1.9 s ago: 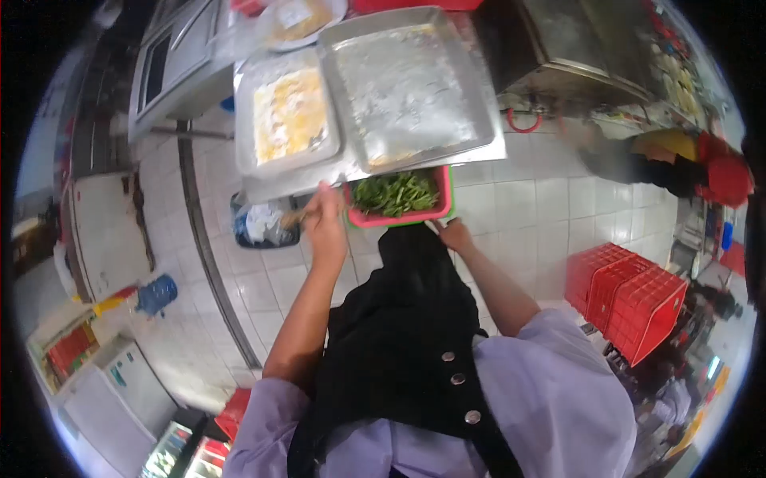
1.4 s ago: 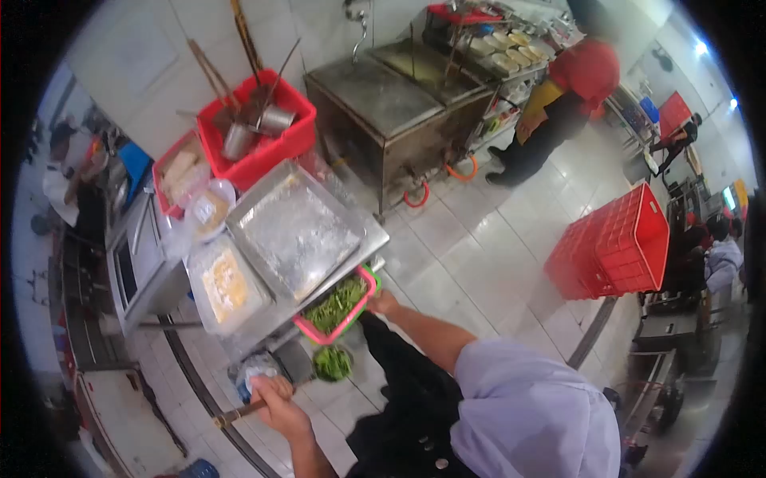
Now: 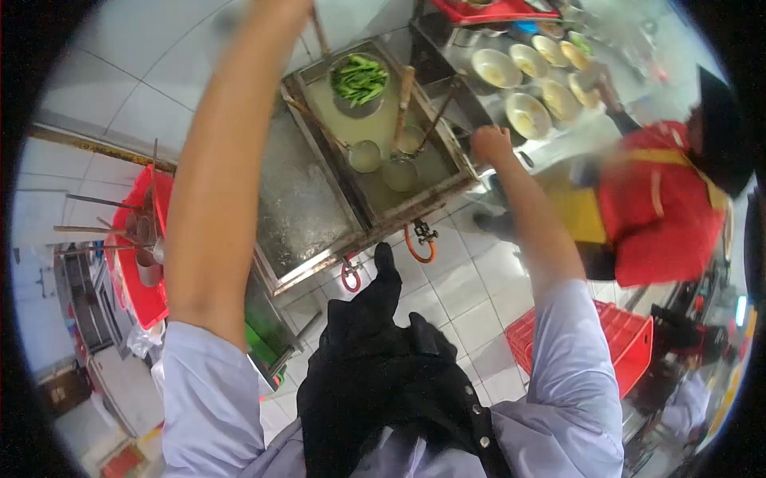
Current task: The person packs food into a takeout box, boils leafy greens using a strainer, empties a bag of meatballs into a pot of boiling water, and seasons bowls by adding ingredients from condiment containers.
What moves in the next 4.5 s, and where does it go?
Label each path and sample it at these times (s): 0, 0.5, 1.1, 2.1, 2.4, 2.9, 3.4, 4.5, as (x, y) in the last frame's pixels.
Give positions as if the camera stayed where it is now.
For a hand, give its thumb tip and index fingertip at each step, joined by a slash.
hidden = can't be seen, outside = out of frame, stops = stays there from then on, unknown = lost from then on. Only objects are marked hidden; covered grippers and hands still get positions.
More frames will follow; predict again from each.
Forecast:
wooden-handled strainer with leafy greens: (357, 81) (385, 71) (376, 80) (384, 80) (389, 77) (394, 77) (392, 83) (387, 93)
long thin metal utensil: hidden (463, 86) (408, 97) (407, 89) (410, 86) (415, 81) (420, 76) (415, 103)
left hand: outside (356, 6)/(364, 31) (350, 21)/(360, 45) (374, 45)/(380, 48) (375, 43)/(383, 47) (378, 46)/(385, 48) (390, 45)/(395, 50) (379, 57)/(383, 57)
right hand: (475, 143)/(477, 142) (497, 117)/(486, 103) (435, 103)/(426, 102) (420, 90)/(424, 95) (433, 82)/(436, 87) (428, 103)/(429, 105) (451, 85)/(452, 91) (435, 104)/(440, 110)

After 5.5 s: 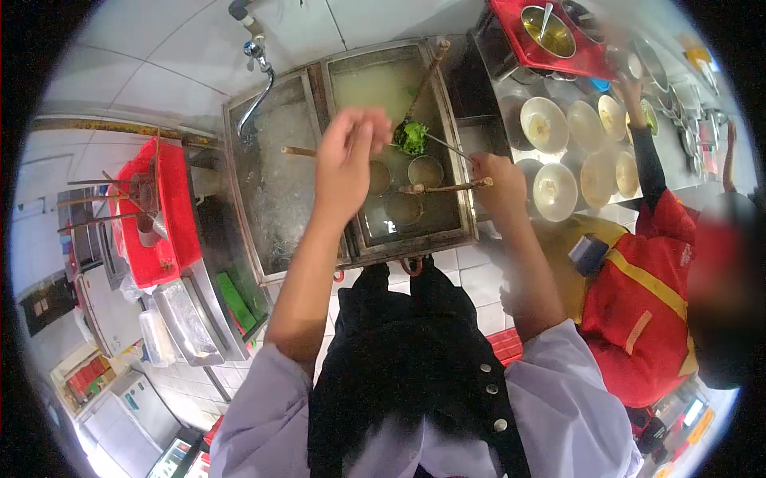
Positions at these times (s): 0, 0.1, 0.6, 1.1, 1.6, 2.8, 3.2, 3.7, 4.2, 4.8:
long thin metal utensil: (449, 146) (451, 148) (451, 151) (450, 150) (454, 159) (463, 162) (480, 168) (463, 161) (447, 156) (441, 154)
left hand: (375, 124)/(381, 118) (406, 91)/(402, 74) (436, 76)/(437, 75) (429, 76)/(431, 73) (405, 132)/(404, 135) (414, 133)/(407, 131) (411, 129)/(406, 128) (442, 118)/(423, 87) (432, 83)/(435, 84) (412, 84)/(417, 84)
right hand: (483, 167)/(476, 163) (486, 168)/(479, 164) (479, 171)/(476, 169) (478, 175)/(477, 175) (478, 181)/(479, 181) (486, 187)/(484, 189) (502, 192)/(500, 192) (477, 178)/(479, 182) (474, 168)/(474, 172) (460, 162)/(462, 165)

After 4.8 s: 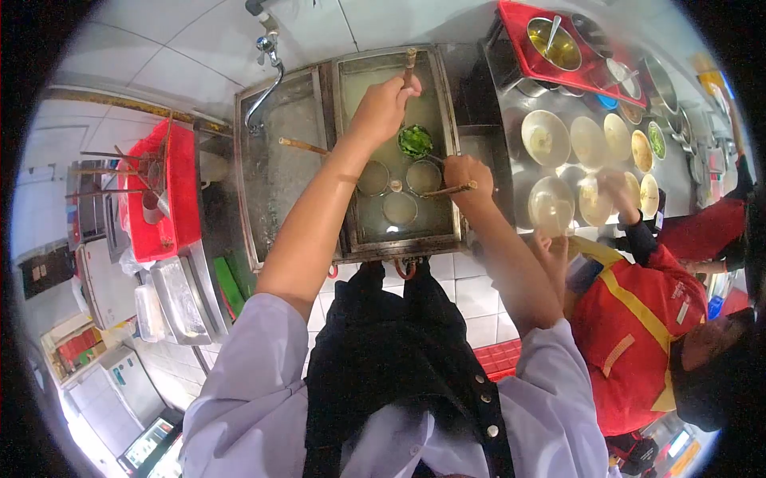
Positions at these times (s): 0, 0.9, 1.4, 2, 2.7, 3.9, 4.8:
left hand: (410, 88)/(415, 88) (401, 106)/(396, 95) (400, 141)/(396, 137) (401, 138)/(398, 139) (413, 89)/(412, 84) (403, 95)/(408, 93) (409, 93)/(412, 91)
right hand: (455, 168)/(458, 171) (464, 154)/(466, 160) (467, 165)/(467, 167) (486, 172)/(485, 178) (459, 161)/(461, 168) (477, 164)/(479, 168) (473, 175)/(471, 176)

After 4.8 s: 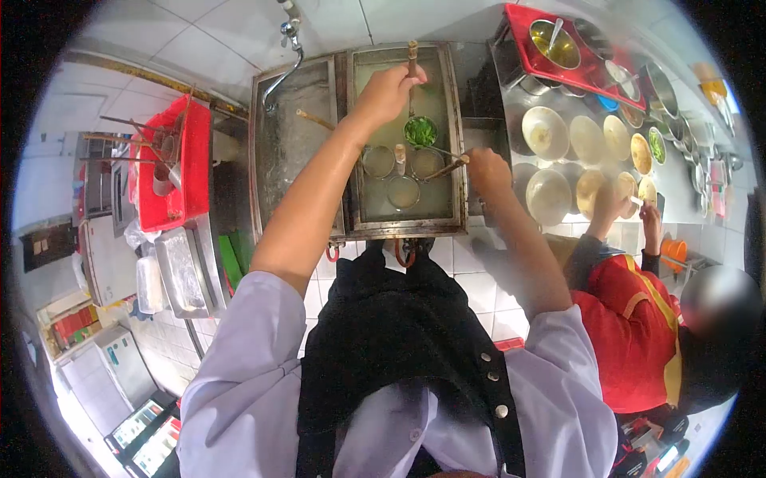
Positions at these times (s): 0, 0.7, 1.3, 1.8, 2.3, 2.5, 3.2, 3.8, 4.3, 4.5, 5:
long thin metal utensil: (445, 152) (440, 149) (445, 148) (443, 147) (450, 142) (486, 149) hidden hidden hidden hidden hidden
left hand: (417, 78)/(421, 77) (410, 85)/(415, 85) (409, 85)/(413, 86) (418, 87)/(420, 87) (385, 94)/(383, 70) (335, 147)/(333, 140) (262, 324)/(274, 333) (200, 359)/(210, 341) (211, 354)/(215, 354) (233, 359)/(235, 355) (240, 364)/(246, 362)
right hand: (474, 160)/(472, 162) (460, 155)/(459, 158) (468, 155)/(465, 155) (464, 152)/(464, 149) (476, 148)/(477, 148) (512, 178)/(512, 176) (352, 308)/(344, 292) (213, 378)/(200, 362) (225, 332)/(236, 324) (265, 324)/(276, 317) (327, 426)/(330, 425)

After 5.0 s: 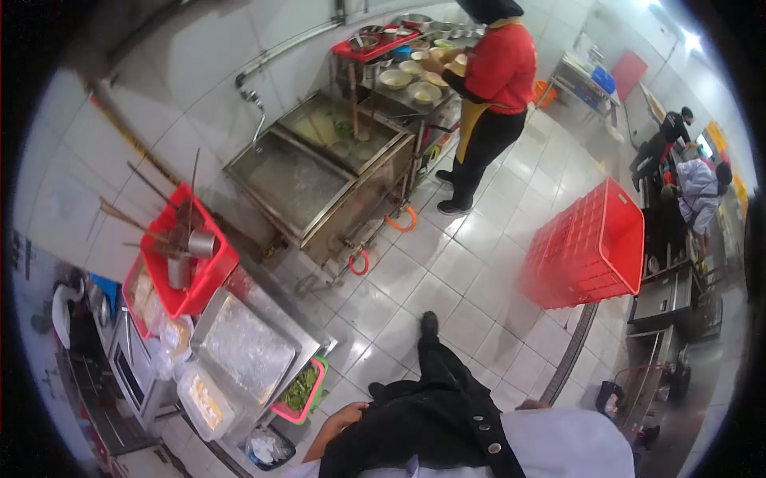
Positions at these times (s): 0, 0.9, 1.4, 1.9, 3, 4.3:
left hand: (370, 417)/(374, 411) (507, 254)/(502, 254) (554, 365)/(547, 362) (524, 461)/(524, 456) outside unknown
right hand: (513, 408)/(514, 407) (532, 367)/(526, 370) (390, 410)/(384, 406) outside outside outside

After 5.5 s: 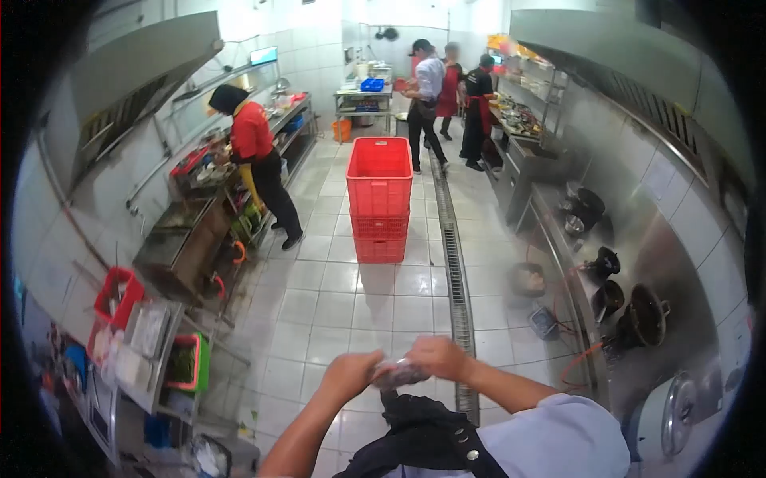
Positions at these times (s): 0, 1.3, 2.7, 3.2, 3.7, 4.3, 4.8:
clear plastic bag of meatballs: (399, 373) (344, 93) (314, 75) (316, 79) (332, 73) (352, 74) (353, 76)
left hand: (388, 369)/(378, 363) (348, 90)/(351, 89) (315, 75)/(316, 76) (314, 79)/(314, 80) (330, 73)/(331, 75) (350, 75)/(352, 76) (349, 75)/(351, 77)
right hand: (416, 366)/(415, 360) (359, 85)/(364, 91) (319, 75)/(321, 74) (353, 87)/(354, 86) (356, 87)/(357, 87) (356, 77)/(359, 77) (355, 76)/(357, 77)

